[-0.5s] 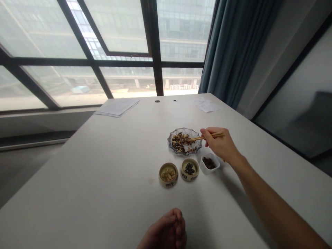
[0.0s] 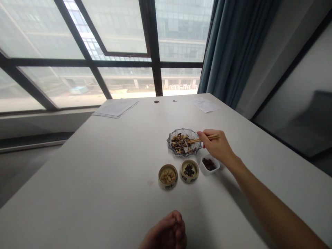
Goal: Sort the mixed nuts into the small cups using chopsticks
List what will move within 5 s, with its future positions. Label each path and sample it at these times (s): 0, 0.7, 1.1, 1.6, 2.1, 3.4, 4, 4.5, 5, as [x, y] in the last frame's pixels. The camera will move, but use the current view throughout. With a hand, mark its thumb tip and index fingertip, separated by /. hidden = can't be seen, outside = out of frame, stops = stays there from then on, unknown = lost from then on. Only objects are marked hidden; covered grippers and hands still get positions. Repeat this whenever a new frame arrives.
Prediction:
pair of wooden chopsticks: [204, 139] [205, 140] [206, 140] [205, 140] [243, 145] [203, 142] [222, 139] [250, 153] [237, 141]
right hand: [198, 132]/[203, 145] [197, 132]/[204, 144] [200, 131]/[205, 144] [198, 132]/[205, 145] [225, 135]/[237, 155] [193, 137]/[201, 147] [209, 132]/[219, 147] [231, 146]/[247, 165] [221, 132]/[227, 151]

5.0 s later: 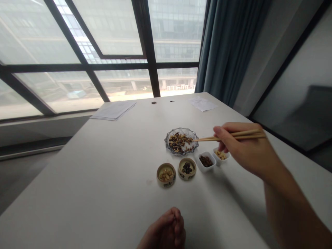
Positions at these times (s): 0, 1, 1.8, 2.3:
pair of wooden chopsticks: [228, 137] [191, 146] [218, 146] [216, 151]
right hand: [213, 129]/[219, 147] [183, 142]/[188, 152] [201, 142]/[209, 156] [201, 146]/[209, 161]

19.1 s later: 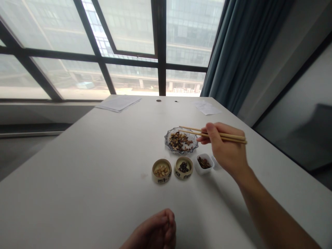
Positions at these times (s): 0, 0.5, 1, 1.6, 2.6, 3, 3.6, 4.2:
pair of wooden chopsticks: [213, 135] [198, 136] [191, 138] [240, 132] [215, 134] hidden hidden [205, 141]
right hand: [206, 124]/[201, 131] [194, 129]/[194, 139] [188, 132]/[187, 140] [227, 118]/[224, 128] [207, 123]/[207, 134] unknown

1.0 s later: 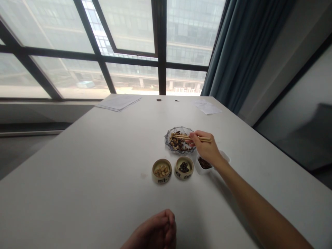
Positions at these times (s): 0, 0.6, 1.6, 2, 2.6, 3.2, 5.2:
pair of wooden chopsticks: [192, 138] [242, 132] [217, 134] hidden hidden [206, 141] [208, 134]
right hand: [189, 132]/[188, 140] [229, 118]/[226, 128] [209, 123]/[208, 134] unknown

